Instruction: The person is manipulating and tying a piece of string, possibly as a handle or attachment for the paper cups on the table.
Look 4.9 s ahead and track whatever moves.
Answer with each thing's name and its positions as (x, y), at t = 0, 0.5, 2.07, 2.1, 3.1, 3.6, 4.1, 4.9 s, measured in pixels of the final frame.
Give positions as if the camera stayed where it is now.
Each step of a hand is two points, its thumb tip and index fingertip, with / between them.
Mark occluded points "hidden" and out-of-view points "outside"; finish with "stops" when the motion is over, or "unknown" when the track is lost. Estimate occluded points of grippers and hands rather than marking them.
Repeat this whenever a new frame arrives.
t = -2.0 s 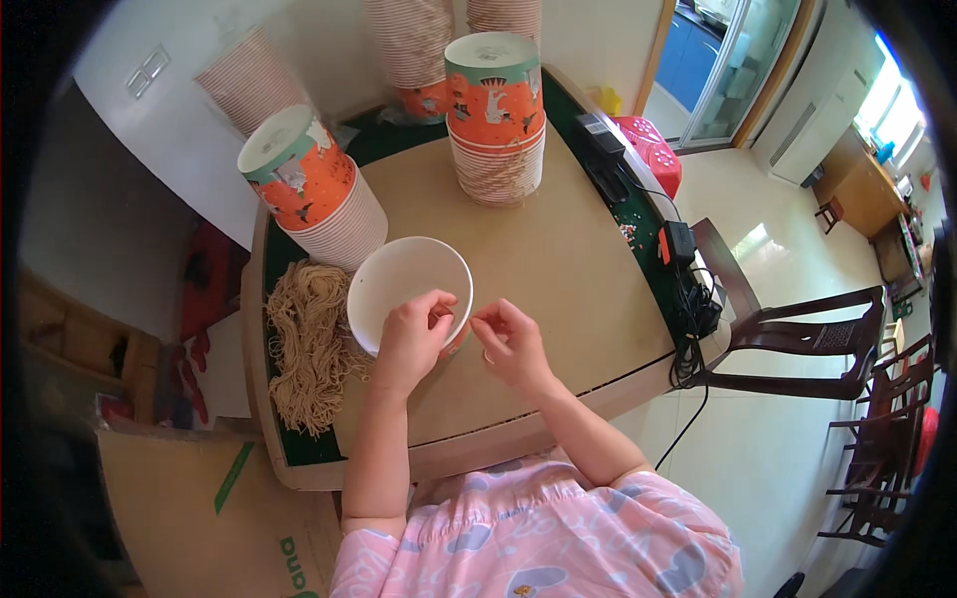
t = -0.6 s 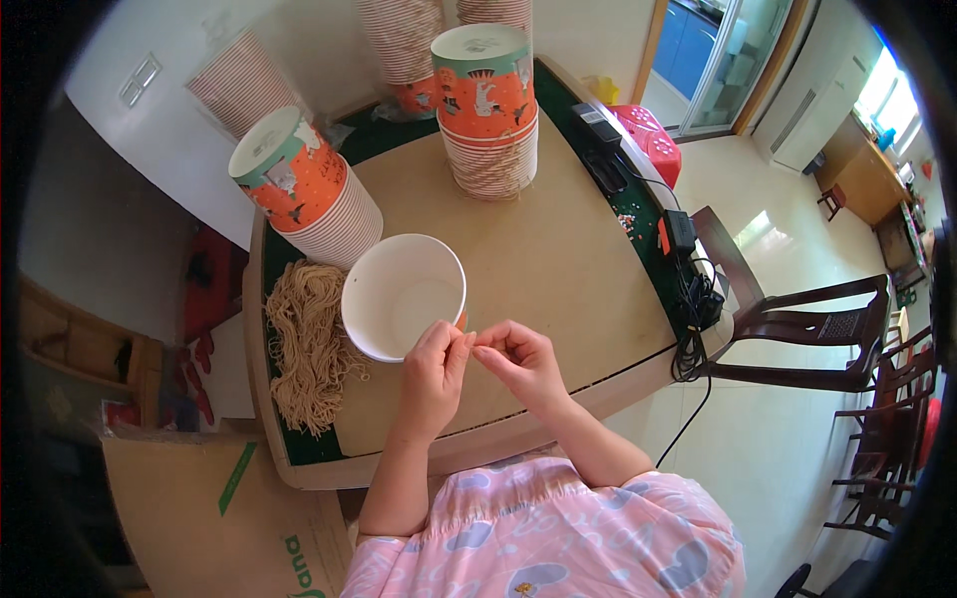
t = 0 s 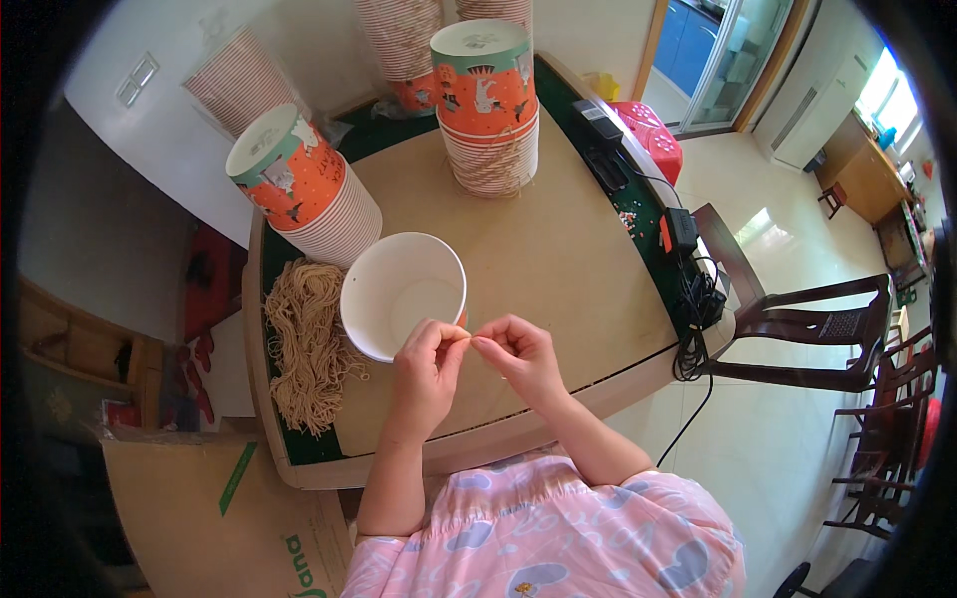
orange and green paper tub: (402, 295) (402, 292) (402, 290) (403, 291) (409, 304) (398, 314) stops
piece of beige twine: (471, 336) (462, 317) (473, 349) (473, 349) (468, 367) (472, 375) (457, 374) (463, 375)
left hand: (465, 338)/(460, 341) (440, 315)/(447, 303) (437, 294)/(448, 276) (438, 294)/(451, 277) (466, 292)/(460, 304) (467, 319)/(464, 318) (460, 318)/(462, 320) (462, 333)/(457, 330)
right hand: (476, 340)/(481, 341) (469, 320)/(473, 324) (468, 304)/(462, 286) (468, 303)/(464, 289) (463, 313)/(458, 306) (478, 297)/(478, 294) (476, 330)/(480, 322) (474, 319)/(469, 319)

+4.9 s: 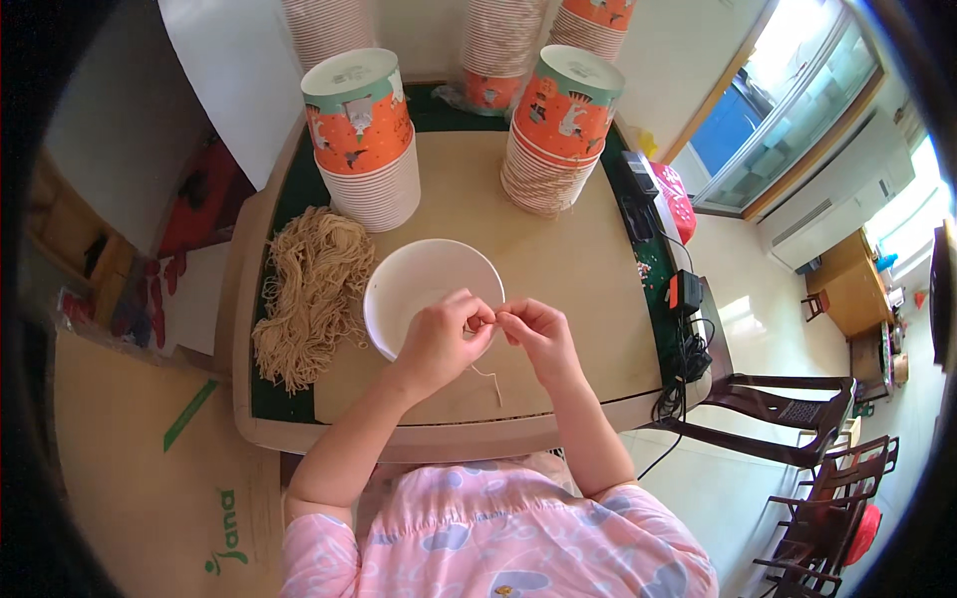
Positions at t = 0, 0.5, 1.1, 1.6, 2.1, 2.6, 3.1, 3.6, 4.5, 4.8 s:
piece of beige twine: (477, 368) (470, 374) (468, 375) (460, 386) (461, 388) (466, 391) stops
left hand: (490, 327)/(485, 323) (487, 322)/(483, 320) (486, 322)/(482, 319) (472, 320)/(472, 318) (473, 326)/(475, 310) (475, 331)/(475, 323) (467, 330)/(467, 312) (471, 333)/(469, 328) (463, 322)/(457, 326) (469, 322)/(463, 326)
right hand: (501, 318)/(495, 316) (498, 322)/(495, 315) (498, 319)/(496, 318) (492, 327)/(490, 313) (488, 329)/(487, 323) (490, 330)/(489, 323) (479, 336)/(482, 326) (482, 338)/(487, 333) stops

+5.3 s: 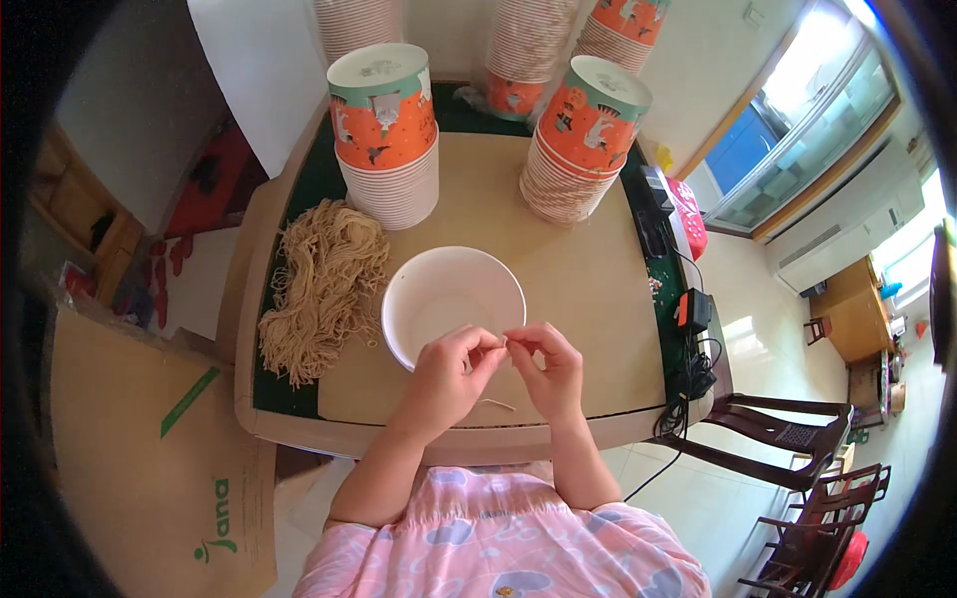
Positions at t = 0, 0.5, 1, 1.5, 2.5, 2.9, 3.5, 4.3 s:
orange and green paper tub: (453, 308) (446, 307) (455, 329) (462, 299) (462, 290) (448, 277) (450, 278) (445, 293)
piece of beige twine: (490, 401) (497, 390) (456, 305) (427, 297) (447, 277) (471, 353) (432, 343) (422, 357)
left hand: (499, 353)/(495, 351) (503, 360)/(505, 368) (414, 349)/(420, 341) (383, 342)/(393, 301) (437, 351)/(446, 330) (463, 347)/(464, 328) (448, 395)/(453, 380) (443, 402)/(442, 400)
right hand: (513, 345)/(513, 340) (514, 351)/(514, 344) (511, 267)/(509, 267) (499, 262)/(494, 251) (528, 378)/(519, 364) (557, 376)/(558, 367) (499, 377)/(485, 366) (514, 360)/(514, 345)

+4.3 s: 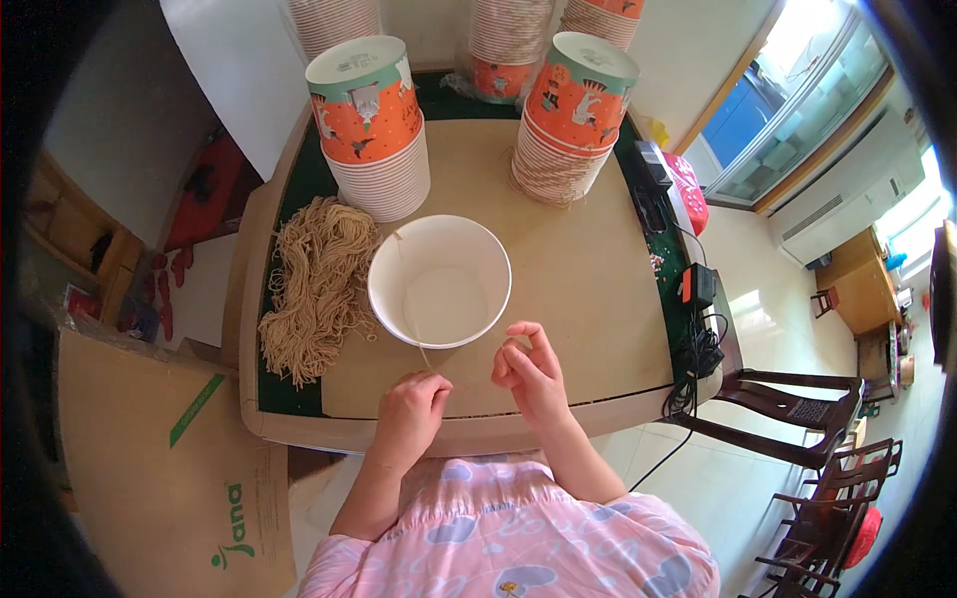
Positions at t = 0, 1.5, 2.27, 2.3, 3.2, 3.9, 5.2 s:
piece of beige twine: (420, 347) (470, 346) (405, 295) (405, 295) (494, 317) (491, 320) (385, 292)
left hand: (445, 392)/(444, 389) (469, 323)/(472, 320) (478, 329)/(478, 296) (478, 329)/(478, 294) (488, 319)/(487, 314) (481, 304)/(485, 296) (486, 323)/(485, 320)
right hand: (513, 345)/(513, 330) (497, 336)/(497, 323) (487, 324)/(491, 292) (487, 324)/(492, 292) (499, 311)/(499, 285) (501, 313)/(507, 311) (500, 316)/(496, 318)

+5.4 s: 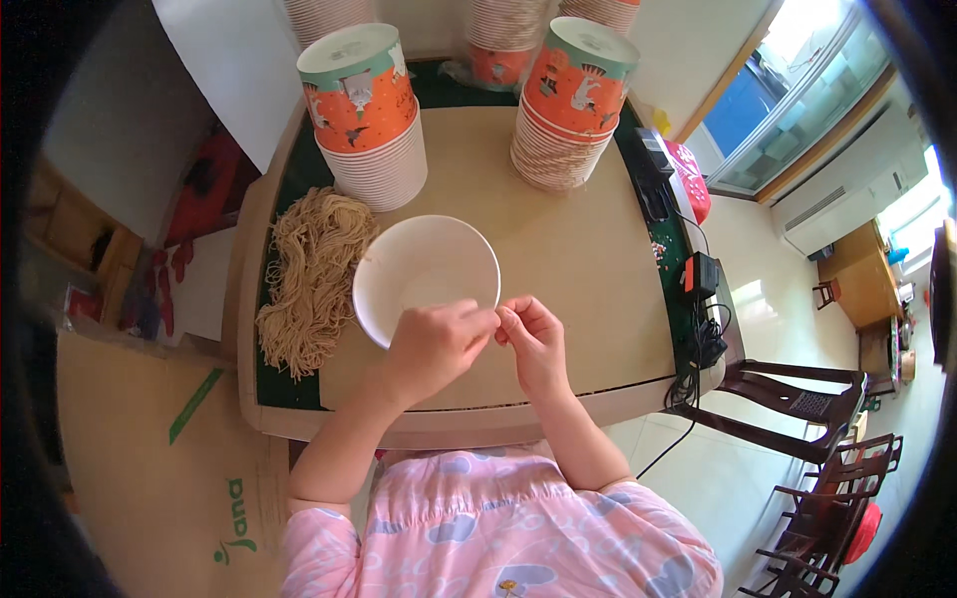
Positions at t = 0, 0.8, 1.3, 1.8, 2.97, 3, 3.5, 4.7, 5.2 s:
piece of beige twine: (381, 284) (388, 281) (387, 283) (378, 294) (386, 294) (389, 296) stops
left hand: (488, 332)/(491, 327) (481, 327)/(480, 319) (476, 325)/(472, 320) (482, 325)/(478, 322) (459, 324)/(459, 310) (463, 329)/(463, 312) (476, 338)/(479, 322) (463, 334)/(464, 318) (458, 325)/(454, 325)
right hand: (502, 308)/(497, 314) (496, 320)/(493, 317) (492, 320)/(490, 317) (492, 322)/(488, 319) (473, 332)/(479, 327) (476, 334)/(482, 329) (484, 338)/(486, 330) (477, 337)/(481, 330) (473, 337)/(481, 334)

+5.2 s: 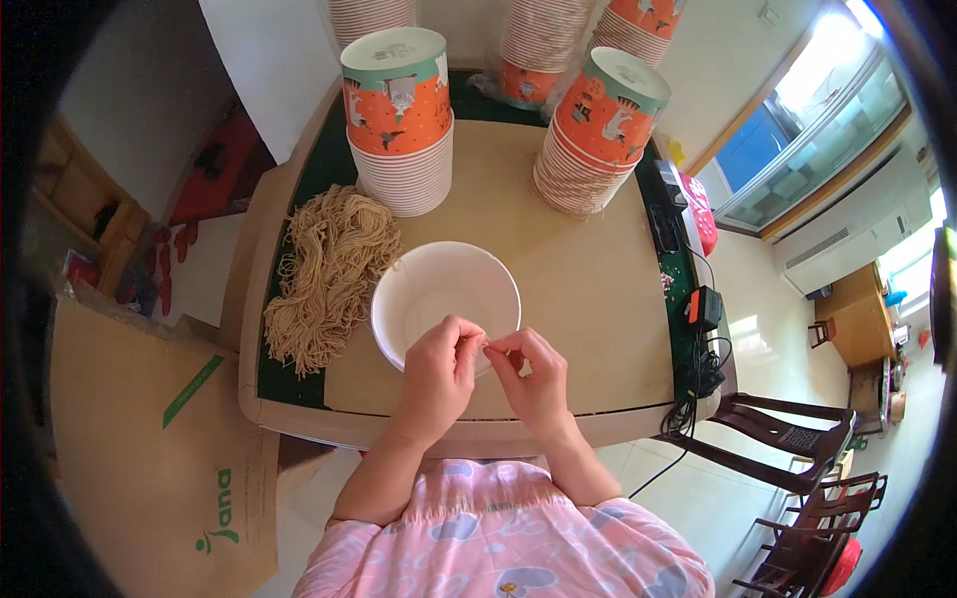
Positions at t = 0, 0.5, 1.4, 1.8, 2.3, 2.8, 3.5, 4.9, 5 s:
orange and green paper tub: (446, 305) (447, 300) (455, 302) (466, 311) (482, 328) (511, 351) (632, 78) (614, 110) (614, 110)
piece of beige twine: (414, 306) (419, 299) (515, 337) (524, 306) (484, 257) (509, 285) hidden hidden hidden
left hand: (477, 338)/(473, 337) (477, 331)/(472, 330) (510, 336)/(512, 349) (504, 319)/(500, 312) (437, 258)/(434, 263) (475, 304)/(465, 296) (433, 309)/(431, 303) (357, 155)/(356, 158) (357, 153)/(355, 157)
right hand: (489, 350)/(498, 349) (489, 347)/(497, 346) (524, 348)/(531, 343) (532, 309)/(533, 298) (518, 259)/(517, 261) (551, 288)/(542, 288) (661, 63)/(665, 53) (472, 135)/(470, 139) (468, 134)/(466, 140)

